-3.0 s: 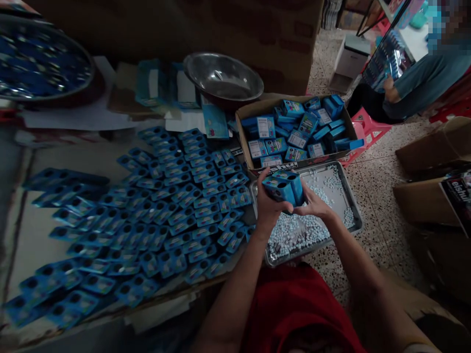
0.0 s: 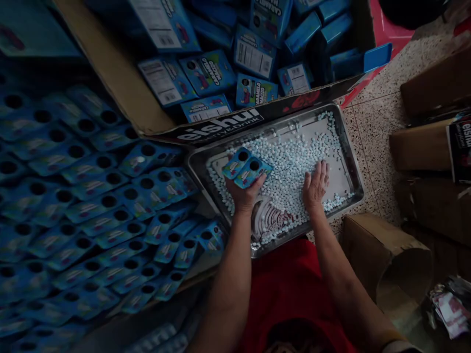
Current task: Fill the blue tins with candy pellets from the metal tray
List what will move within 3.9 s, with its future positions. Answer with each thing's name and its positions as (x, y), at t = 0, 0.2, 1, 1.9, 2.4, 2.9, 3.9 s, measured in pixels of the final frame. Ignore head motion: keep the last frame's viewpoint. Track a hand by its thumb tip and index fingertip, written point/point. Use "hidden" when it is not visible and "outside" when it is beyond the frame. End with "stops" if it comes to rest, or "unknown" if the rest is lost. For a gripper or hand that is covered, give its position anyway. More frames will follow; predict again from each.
pair of blue tins: (247, 169) (251, 170) (274, 176) (269, 174) (269, 177) (262, 174) (298, 186)
right hand: (309, 173)/(320, 160) (295, 171)/(299, 155) (312, 157)/(310, 158) (324, 158)/(309, 170) (311, 146)/(299, 164) (310, 144)/(299, 153) unknown

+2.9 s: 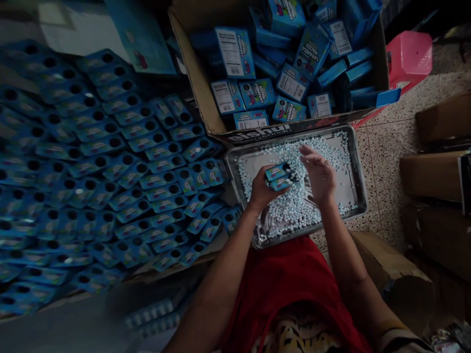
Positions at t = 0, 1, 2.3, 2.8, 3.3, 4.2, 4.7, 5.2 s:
pair of blue tins: (280, 176) (309, 190) (281, 193) (263, 187) (269, 192) (277, 187) (279, 191) (279, 191)
left hand: (289, 187)/(276, 169) (311, 204)/(307, 179) (290, 205)/(276, 186) (278, 199)/(256, 178) (279, 201)/(261, 185) (284, 195)/(268, 181) (289, 200)/(274, 180) (284, 201)/(276, 182)

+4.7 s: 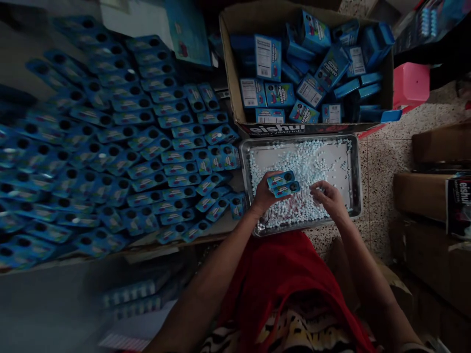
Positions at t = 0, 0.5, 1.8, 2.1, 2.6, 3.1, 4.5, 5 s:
pair of blue tins: (283, 184) (283, 185) (271, 184) (275, 184) (280, 189) (276, 183) (261, 217) (137, 257)
left hand: (292, 194)/(281, 174) (287, 195)/(283, 176) (280, 196)/(266, 175) (283, 196)/(270, 177) (288, 201)/(276, 183) (285, 195)/(271, 173) (272, 224)/(257, 204) (160, 247)/(132, 259)
right hand: (310, 190)/(312, 190) (298, 185)/(287, 182) (307, 168)/(302, 176) (304, 167)/(304, 178) (301, 157)/(303, 176) (321, 171)/(324, 178) (317, 196)/(320, 184) (272, 224)/(264, 216)

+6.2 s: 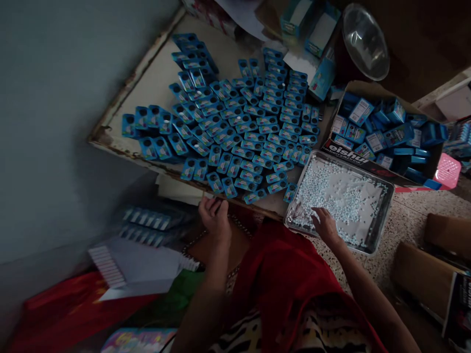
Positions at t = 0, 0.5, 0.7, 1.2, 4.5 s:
left hand: (224, 202)/(206, 198) (233, 207)/(216, 205) (241, 202)/(236, 202) (245, 192)/(250, 195) unknown
right hand: (313, 216)/(309, 209) (310, 216)/(308, 206) (299, 214)/(307, 198) (284, 204)/(295, 190) (311, 208)/(318, 197)

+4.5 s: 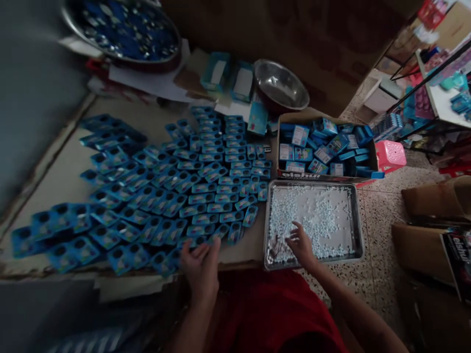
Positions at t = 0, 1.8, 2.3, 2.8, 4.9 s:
blue tin: (300, 135) (304, 180) (314, 190) (305, 191) (282, 209)
blue tin: (337, 145) (318, 193) (313, 197) (307, 202) (283, 217)
right hand: (287, 239)/(291, 224) (321, 200)/(323, 200) unknown

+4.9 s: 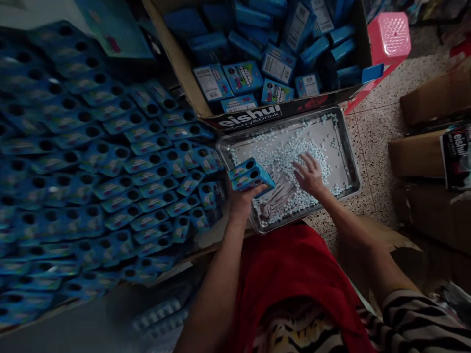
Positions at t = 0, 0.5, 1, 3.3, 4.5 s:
blue tin: (244, 170) (274, 157) hidden (303, 152) (275, 161)
blue tin: (249, 180) (279, 167) hidden (300, 164) (278, 170)
left hand: (266, 184)/(250, 173) (290, 169)/(274, 152) unknown
right hand: (300, 171)/(296, 164) (314, 163)/(316, 153) (326, 155)/(313, 149) (316, 137)/(302, 138) (303, 145)/(289, 152)

